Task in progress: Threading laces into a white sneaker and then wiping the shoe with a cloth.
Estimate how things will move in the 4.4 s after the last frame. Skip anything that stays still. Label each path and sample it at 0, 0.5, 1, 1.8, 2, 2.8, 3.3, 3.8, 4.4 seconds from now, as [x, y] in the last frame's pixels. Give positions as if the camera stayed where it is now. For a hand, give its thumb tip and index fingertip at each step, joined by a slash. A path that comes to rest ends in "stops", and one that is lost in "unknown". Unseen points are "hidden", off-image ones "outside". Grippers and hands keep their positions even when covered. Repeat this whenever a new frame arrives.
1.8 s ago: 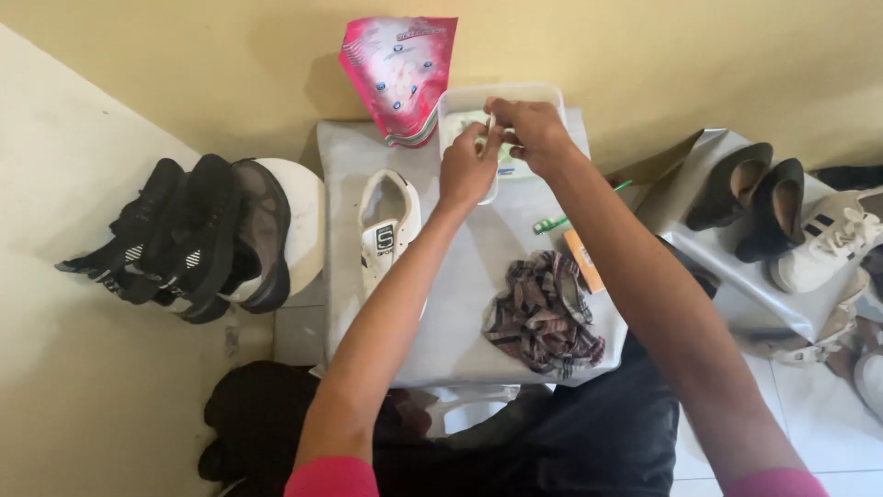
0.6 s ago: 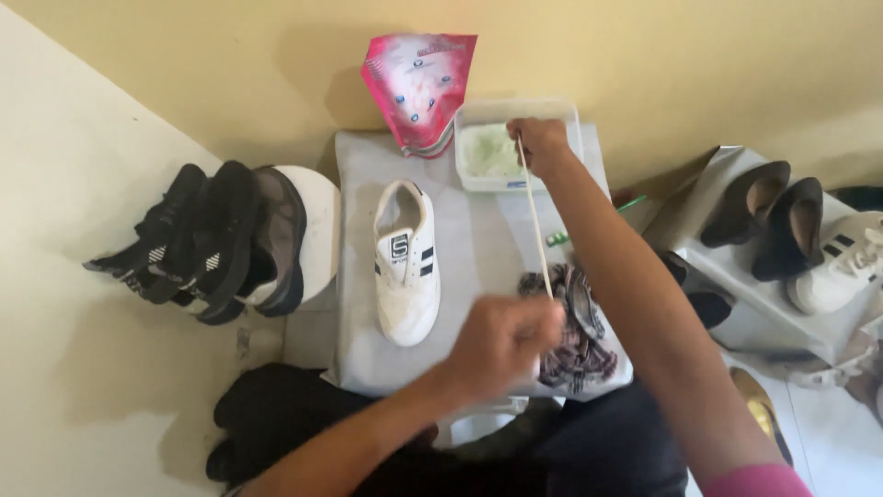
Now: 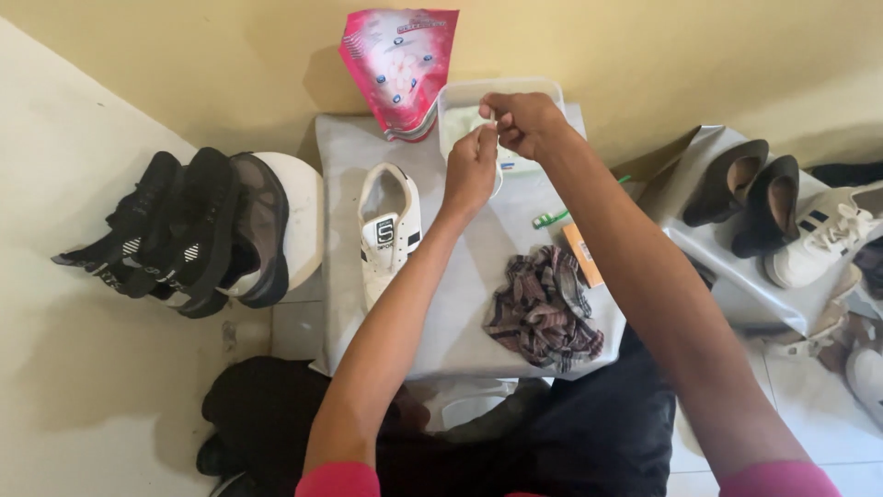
white shoelace: [495, 149] [512, 189] [499, 206] [493, 213] [489, 209] [481, 239] [488, 219] [491, 202] [491, 216]
left hand: [489, 127]/[483, 156] [528, 229]/[521, 265] [510, 267]/[491, 302] [475, 261]/[486, 272] [475, 259]/[469, 239] [470, 236]/[476, 229] [470, 220]/[471, 223] [458, 201]/[466, 225] [491, 136]/[494, 159]
right hand: [487, 105]/[490, 108] [494, 116]/[491, 116] [474, 112]/[478, 116] [514, 86]/[509, 89] [520, 68]/[520, 87] [480, 202]/[494, 200] [512, 169]/[508, 177] [544, 100]/[528, 115] [497, 118]/[500, 157]

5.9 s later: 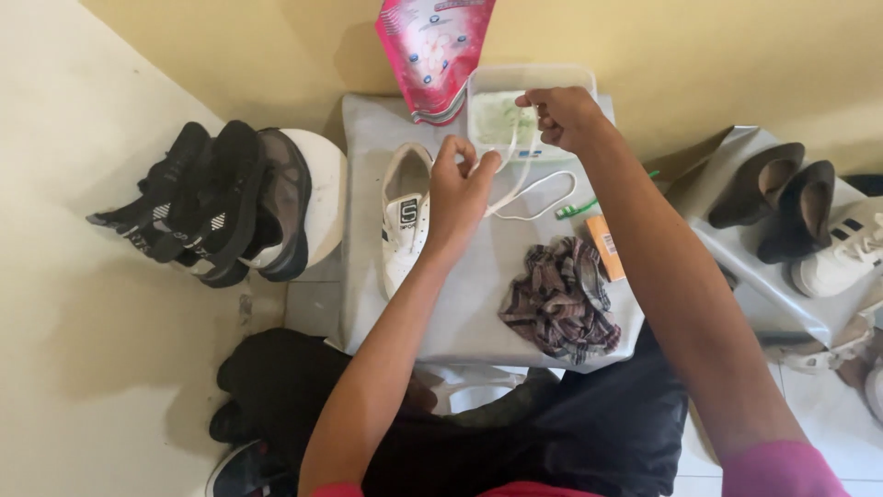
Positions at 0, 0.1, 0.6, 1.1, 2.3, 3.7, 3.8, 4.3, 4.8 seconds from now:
white shoelace: [516, 182] [511, 163] [547, 179] [524, 176] [533, 175] [525, 177] [518, 170] [530, 185] [541, 174]
left hand: [494, 157]/[469, 169] [514, 167]/[482, 150] [585, 267]/[567, 299] [507, 165]/[497, 191] [530, 122]/[522, 128] [535, 142]/[525, 140] [531, 140]/[530, 141] [530, 161]/[535, 179] [562, 231]/[547, 256]
right hand: [530, 98]/[519, 104] [533, 92]/[529, 97] [518, 102]/[511, 105] [515, 109]/[511, 112] [514, 106]/[528, 120] [526, 117]/[533, 130] [521, 116]/[524, 131] [519, 110]/[514, 118] [517, 108]/[510, 110]

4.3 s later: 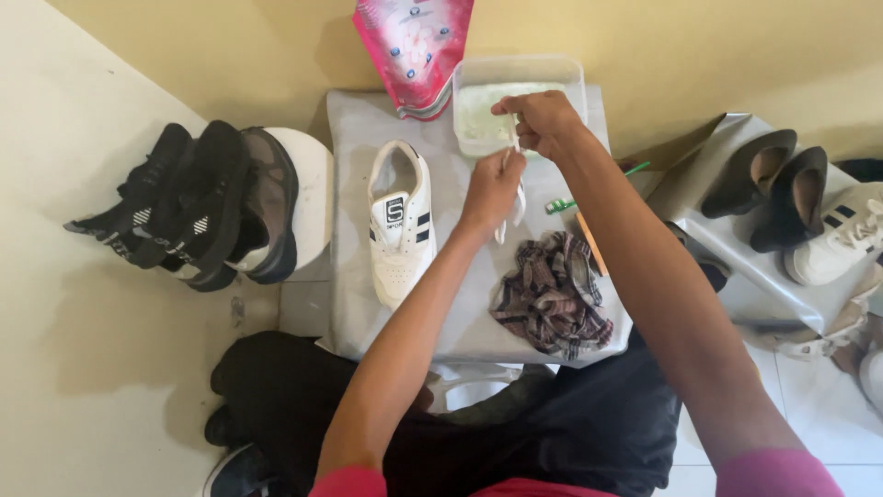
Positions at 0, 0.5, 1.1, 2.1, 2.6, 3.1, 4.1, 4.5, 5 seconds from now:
white shoelace: [519, 179] [529, 169] [531, 173] [505, 174] [474, 219] [486, 242] [479, 238] [487, 240] [526, 230]
dark plaid cloth: [552, 295] [552, 295] [552, 295] [552, 295] [552, 295] [560, 291] [536, 273] [544, 273] [541, 279]
left hand: [517, 155]/[523, 174] [548, 227]/[533, 253] [539, 257]/[529, 284] [485, 281]/[473, 300] [478, 238]/[477, 254] [570, 309]/[550, 269] [523, 223]/[524, 229] [531, 233]/[536, 253] [538, 229]/[533, 235]
right hand: [505, 103]/[499, 112] [502, 101]/[495, 104] [523, 86]/[511, 85] [526, 61]/[521, 68] [531, 185]/[539, 208] [539, 312]/[549, 276] [514, 308]/[546, 318] [548, 276]/[547, 264] [555, 298]/[561, 283]

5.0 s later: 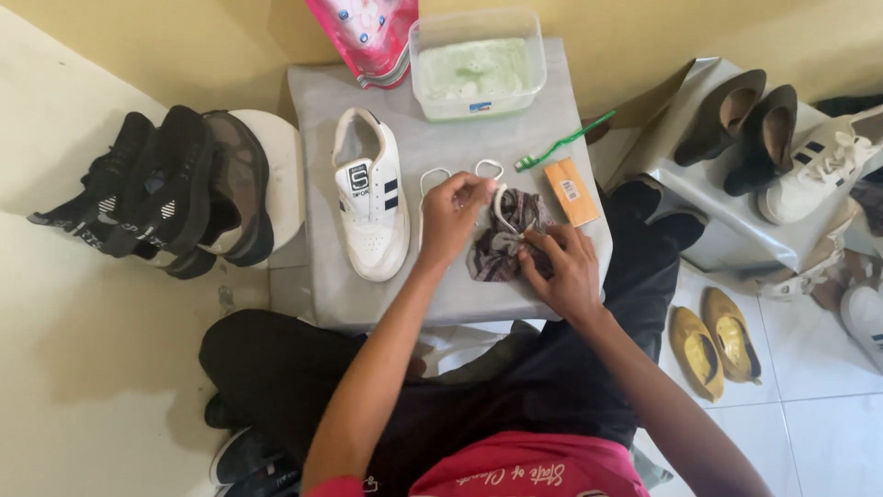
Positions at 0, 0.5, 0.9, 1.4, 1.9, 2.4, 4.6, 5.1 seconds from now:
white sneaker with black stripes: [370, 193] [370, 193] [370, 193] [370, 193] [370, 193] [370, 210] [436, 185] [427, 202]
white shoelace: [487, 186] [486, 189] [512, 191] [479, 201] [431, 216] [418, 210] [536, 278] [495, 275]
left hand: [495, 183]/[492, 191] [502, 211]/[497, 208] [501, 196]/[500, 192] [467, 221]/[458, 217] [319, 194]/[321, 188] [355, 114]/[343, 128] [483, 280]/[454, 236] [440, 236]/[419, 213]
right hand: [521, 252]/[525, 237] [519, 230]/[527, 225] [543, 192]/[540, 187] [515, 178]/[523, 168] [474, 177]/[473, 175] [393, 114]/[403, 120] [543, 152]/[542, 146] [469, 182]/[473, 172]

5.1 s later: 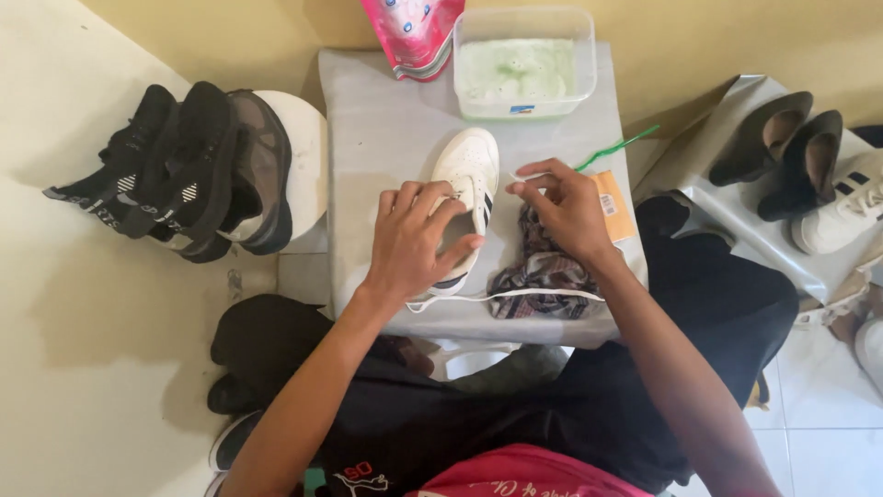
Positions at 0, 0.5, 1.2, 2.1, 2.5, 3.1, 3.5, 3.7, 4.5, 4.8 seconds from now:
white shoelace: [531, 291] [505, 283] [511, 278] [514, 275] [514, 278] [519, 282] [523, 285] [519, 285] [490, 169] [521, 186]
left hand: [486, 249]/[460, 221] [460, 192]/[449, 201] [462, 189]/[458, 185] [467, 194]/[465, 184] [467, 192]/[463, 186] [477, 180]/[470, 187] [473, 190]/[468, 188] [465, 180]/[462, 181] [377, 114]/[366, 108] [442, 165]/[439, 153]
right hand: [515, 192]/[520, 182] [488, 177]/[490, 175] [490, 176]/[492, 173] [488, 168]/[480, 173] [487, 178]/[481, 174] [487, 181]/[480, 170] [470, 203]/[499, 177] [475, 201]/[495, 184] [505, 196]/[513, 172] [577, 194]/[608, 163]

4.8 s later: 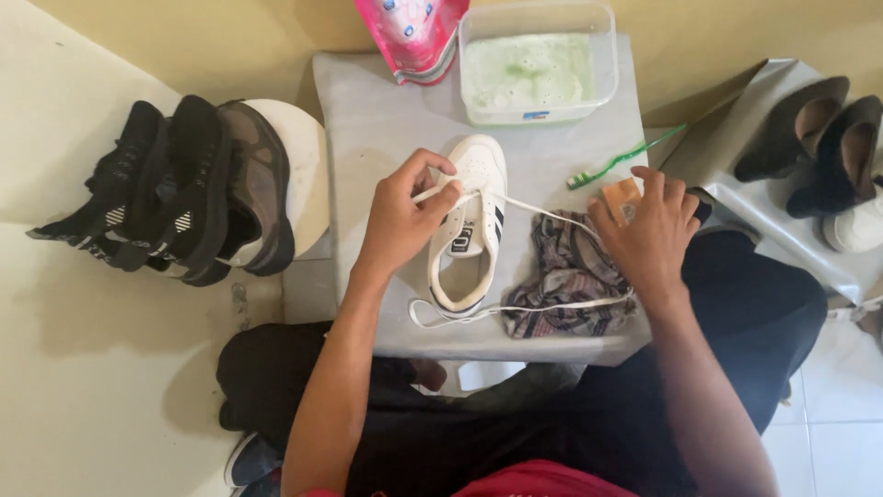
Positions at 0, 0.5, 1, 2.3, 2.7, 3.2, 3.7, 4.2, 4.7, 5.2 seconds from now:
white sneaker with black stripes: [466, 225] [469, 232] [468, 226] [463, 226] [468, 230] [466, 228] [449, 220] [468, 226] [477, 226] [478, 225]
white shoelace: [541, 213] [538, 239] [561, 224] [500, 265] [506, 264] [501, 271] [486, 288] [490, 315] [494, 313] [445, 189]
dark plaid cloth: [567, 280] [567, 280] [567, 280] [525, 262] [545, 259] [546, 273] [564, 299] stops
left hand: [452, 189]/[448, 175] [489, 208]/[497, 173] [497, 225]/[503, 211] [471, 220]/[457, 227] [467, 223]/[455, 236] [463, 235]/[455, 183] [443, 171]/[427, 201] [478, 174]/[462, 202] [469, 195]/[470, 184] [365, 115]/[369, 122]
right hand: [599, 209]/[633, 174] [564, 237]/[573, 227] [593, 210]/[599, 224] [496, 195]/[479, 195] [521, 173]/[512, 165] [533, 199]/[526, 188] [495, 247]/[507, 255] [472, 215]/[478, 162] [475, 220]/[507, 191] [484, 211]/[516, 197]

